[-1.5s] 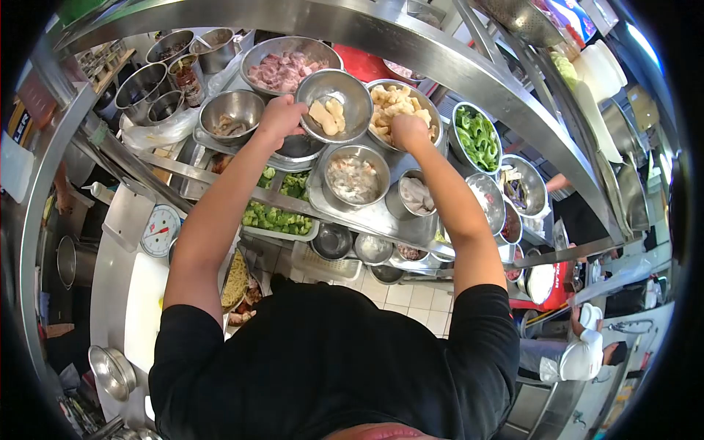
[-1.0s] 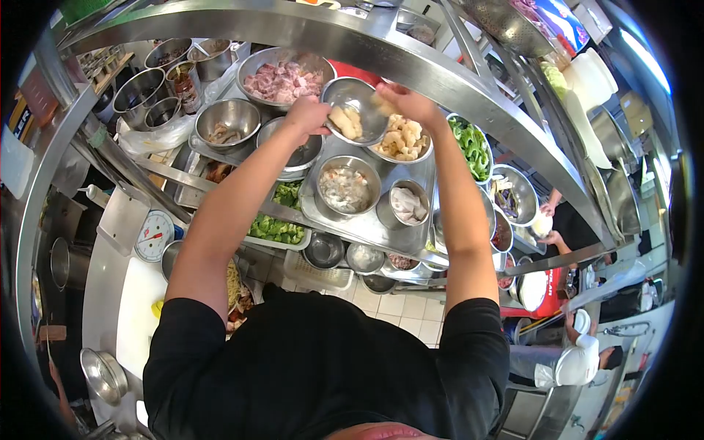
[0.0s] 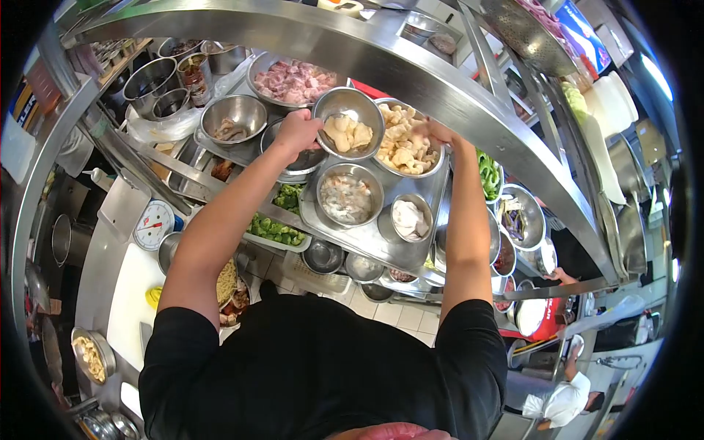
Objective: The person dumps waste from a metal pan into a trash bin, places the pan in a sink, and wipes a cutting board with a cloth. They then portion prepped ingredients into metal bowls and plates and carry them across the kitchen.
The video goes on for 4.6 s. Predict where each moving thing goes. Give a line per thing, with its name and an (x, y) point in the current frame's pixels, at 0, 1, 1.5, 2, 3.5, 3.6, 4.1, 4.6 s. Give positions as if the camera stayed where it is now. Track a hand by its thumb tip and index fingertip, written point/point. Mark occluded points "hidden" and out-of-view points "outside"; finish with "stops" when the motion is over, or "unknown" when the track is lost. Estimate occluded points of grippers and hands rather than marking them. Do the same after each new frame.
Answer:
small steel mixing bowl: (349, 123) (355, 127) (336, 116) (327, 116) (344, 123) (344, 123) (357, 129) (312, 129)
handful of pale battered pieces: hidden hidden hidden hidden (413, 154) (415, 155) (389, 121) hidden
left hand: (322, 124)/(321, 125) (325, 127)/(324, 128) (305, 117)/(304, 118) (300, 119)/(299, 121) (315, 125)/(313, 126) (315, 125)/(314, 127) (328, 125)/(330, 127) (283, 132)/(284, 129)
right hand: (416, 124)/(420, 129) (395, 149)/(404, 142) (396, 155)/(405, 146) (414, 108)/(410, 102) (412, 167)/(417, 150) (412, 169)/(421, 153) (399, 130)/(407, 120) (415, 156)/(423, 151)

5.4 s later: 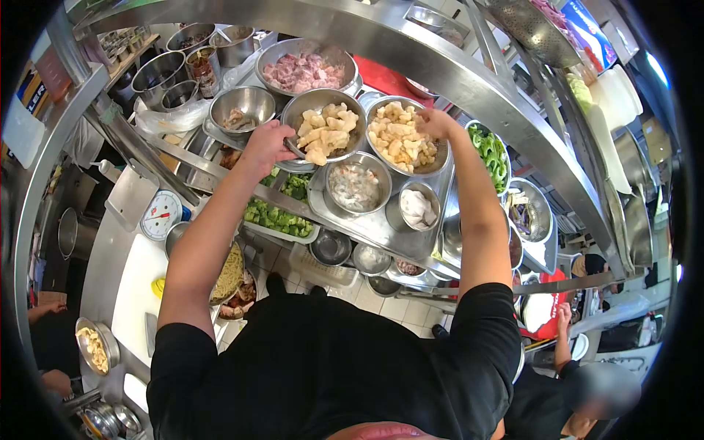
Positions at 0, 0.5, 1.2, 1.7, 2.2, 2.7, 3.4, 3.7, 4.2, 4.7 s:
small steel mixing bowl: (323, 125) (330, 127) (309, 155) (152, 232) (114, 204) (117, 204) (134, 238) (200, 304) (178, 368) (105, 405)
pale battered piece: hidden hidden hidden hidden hidden hidden hidden (197, 290) (160, 315) hidden
left hand: (292, 129)/(293, 128) (299, 131)/(300, 129) (274, 154)/(277, 154) (123, 242)/(128, 237) (105, 219)/(111, 219) (104, 223)/(113, 224) (125, 260)/(129, 258) (191, 309)/(194, 323) (170, 366)/(173, 370) (115, 415)/(115, 410)
right hand: (423, 126)/(422, 112) (419, 120)/(421, 112) (297, 127)/(307, 117) (240, 184)/(228, 144) (421, 153)/(422, 134) (436, 197)/(436, 171) (229, 264)/(219, 255) (208, 290)/(198, 284) (167, 315)/(157, 302) (418, 132)/(421, 132)

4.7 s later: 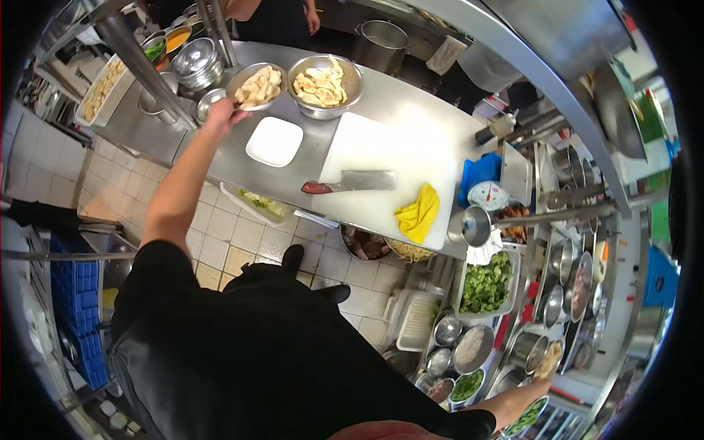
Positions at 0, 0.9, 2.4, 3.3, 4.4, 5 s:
small steel mixing bowl: (256, 87) (256, 63) hidden hidden hidden hidden
white square plate: (274, 141) (272, 144) (267, 151) (287, 155) (155, 176) (71, 155)
steel colander bowl: (324, 82) (327, 84) (282, 114) (325, 81) (325, 81) hidden
pile of pale fried strips: (320, 84) (319, 85) (268, 147) (285, 152) (149, 172) (70, 153)
left hand: (236, 99)/(242, 99) (248, 148)/(244, 144) (250, 126)/(258, 96) (248, 147)/(255, 137) (113, 184)/(120, 179) (57, 163)/(60, 163)
right hand: (552, 372)/(550, 372) (345, 97)/(355, 101) (261, 151)/(270, 128) (319, 146)/(318, 136) (151, 162)/(152, 167) (68, 138)/(70, 142)

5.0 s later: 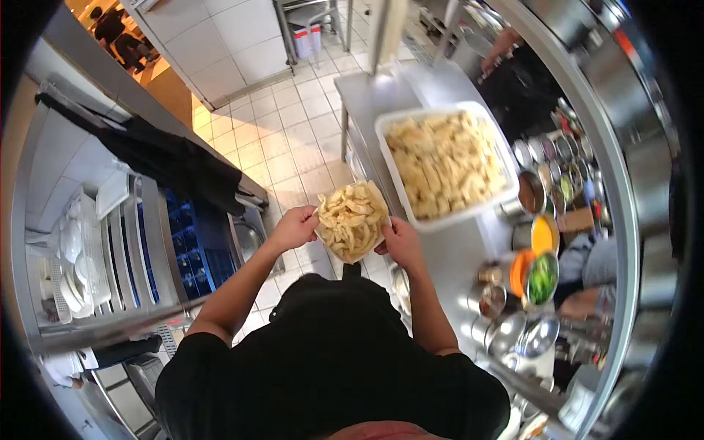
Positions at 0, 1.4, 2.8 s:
white square plate: (351, 223) outside hidden
pile of pale fried strips: (351, 219) outside hidden
long white towel: (389, 27) (389, 27) (425, 22)
left hand: (319, 217)/(325, 221) outside outside
right hand: (384, 224)/(378, 226) outside outside

